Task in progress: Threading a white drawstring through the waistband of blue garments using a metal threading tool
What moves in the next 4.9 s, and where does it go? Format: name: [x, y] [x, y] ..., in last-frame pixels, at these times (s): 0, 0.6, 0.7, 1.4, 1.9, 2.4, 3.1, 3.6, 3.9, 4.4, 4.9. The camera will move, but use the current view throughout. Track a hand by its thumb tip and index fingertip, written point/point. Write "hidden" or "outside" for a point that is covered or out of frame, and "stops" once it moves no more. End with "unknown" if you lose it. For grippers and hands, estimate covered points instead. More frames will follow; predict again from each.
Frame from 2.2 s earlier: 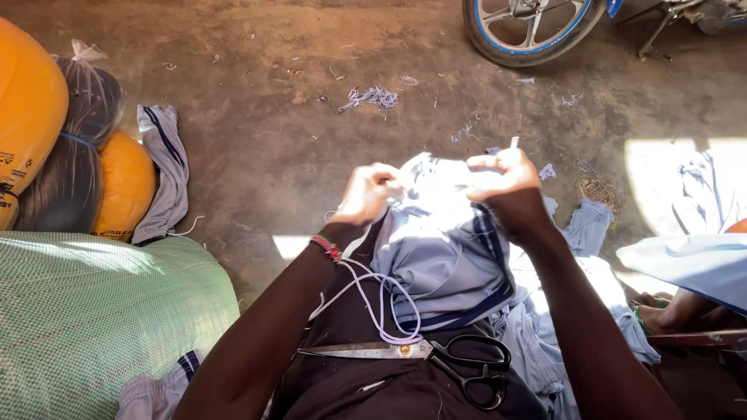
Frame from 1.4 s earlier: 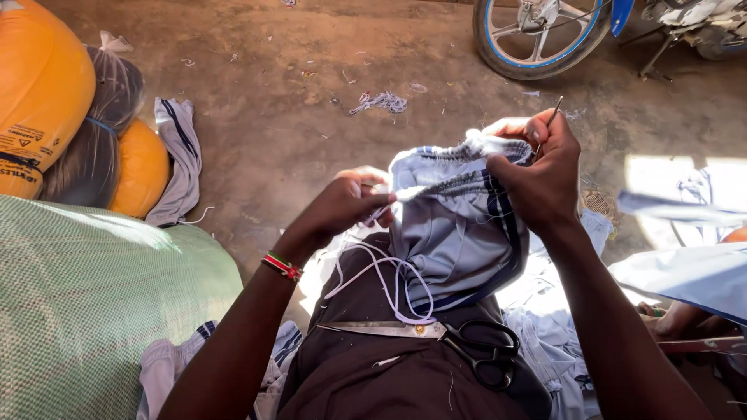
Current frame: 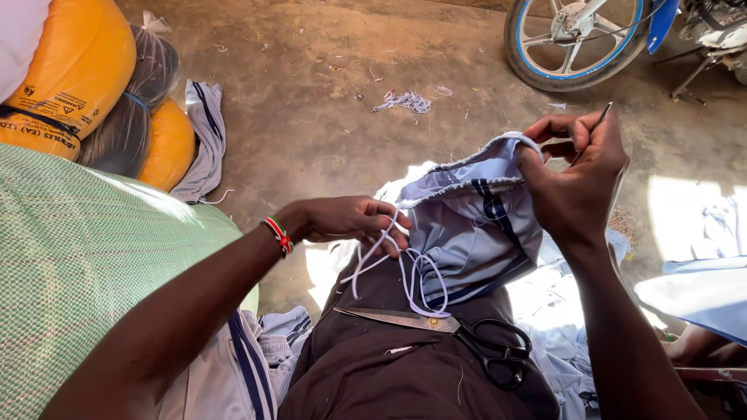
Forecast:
light blue garment with navy stripes: [473, 222] [462, 223] [453, 221] [502, 246] [464, 225] [464, 225] [464, 225] [464, 225] [474, 218] [332, 48] [217, 140]
black-handled scissors: [446, 325] [446, 325] [446, 325] [446, 325] [443, 317] [438, 293] [422, 326] [435, 325] stops
thin metal threading tool: [593, 131] [594, 131] [549, 140] [511, 247] [488, 309] hidden hidden [547, 203] [499, 227] [472, 215] [437, 126]
white drawstring: [403, 262] [406, 275] [406, 275] [412, 269] [401, 260] [378, 268] [382, 260] [427, 267] [400, 259] [381, 252] [363, 237]
left hand: [391, 227]/[407, 233] [435, 156]/[413, 164] [429, 143]/[409, 147] [435, 201]/[429, 198] [388, 220]/[388, 234] [319, 241]/[325, 253] [314, 227]/[326, 225] [515, 200]/[522, 179] [445, 185]/[438, 176] [221, 28]/[220, 33] [278, 161]/[295, 169]
right hand: [526, 150]/[569, 150] [517, 149]/[557, 154] [495, 181]/[517, 185] [618, 215]/[632, 228] [498, 355]/[497, 331] [471, 340]/[489, 317] [458, 327]/[468, 332] [497, 213]/[517, 216] [473, 235]/[478, 247] [448, 225]/[463, 235] [407, 143]/[395, 153]

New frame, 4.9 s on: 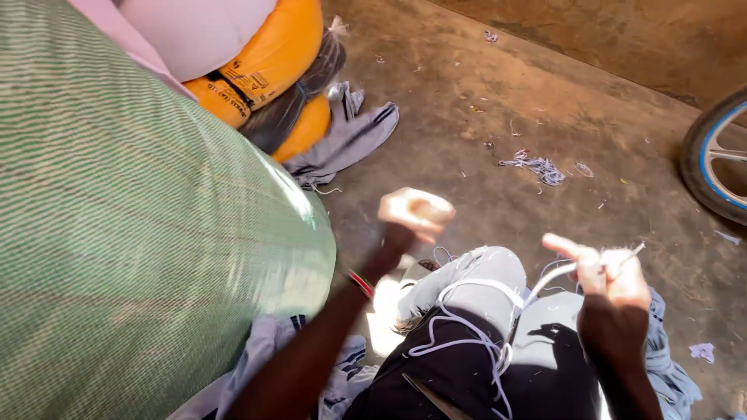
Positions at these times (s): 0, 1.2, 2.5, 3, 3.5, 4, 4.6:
thin metal threading tool: [628, 257] [600, 346] [582, 350] [583, 333] [570, 347] [584, 338] [587, 331]
white drawstring: [484, 327] [628, 320] [604, 323] [596, 319] [596, 326] [596, 323] [591, 319]
left hand: [428, 212]/[436, 221] [620, 338]/[607, 328] [609, 337]/[608, 334] [598, 331]/[597, 333] [600, 336]/[599, 335] [601, 334]/[600, 335] [591, 332]/[590, 330]
right hand: [581, 258]/[558, 259] [631, 321]/[635, 311] [615, 321]/[608, 328] [604, 323]/[593, 318] [607, 325]/[598, 319] [607, 323]/[597, 319] [597, 323]/[586, 312]

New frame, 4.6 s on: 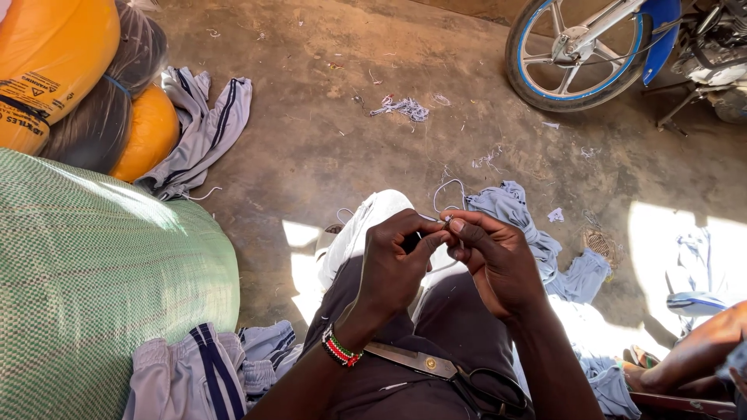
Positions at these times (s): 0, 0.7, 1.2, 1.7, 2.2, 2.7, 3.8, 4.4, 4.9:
light blue garment with navy stripes: [189, 376] [189, 376] [189, 376] [189, 376] [189, 376] outside [456, 214] [453, 211] [463, 229]
thin metal threading tool: [446, 233] [444, 236] [437, 248] [447, 247] [428, 232] hidden hidden hidden hidden
white drawstring: [446, 222] [446, 225] [443, 236] [452, 231] [441, 217] [424, 181] [521, 132] [536, 129] [570, 116]
left hand: [446, 232]/[445, 231] [450, 237]/[445, 235] [432, 230]/[440, 241] [446, 245]/[449, 232] [421, 234]/[430, 228] [149, 384]/[135, 387] [459, 126]/[451, 137] [428, 188]/[436, 160] [424, 207]/[457, 190]
right hand: [453, 223]/[445, 218] [453, 229]/[453, 221] [442, 238]/[448, 235] [458, 226]/[487, 219] [441, 220]/[438, 202] [455, 184]/[469, 211] [475, 198]/[502, 193] [490, 197]/[521, 227] [526, 158]/[559, 181]

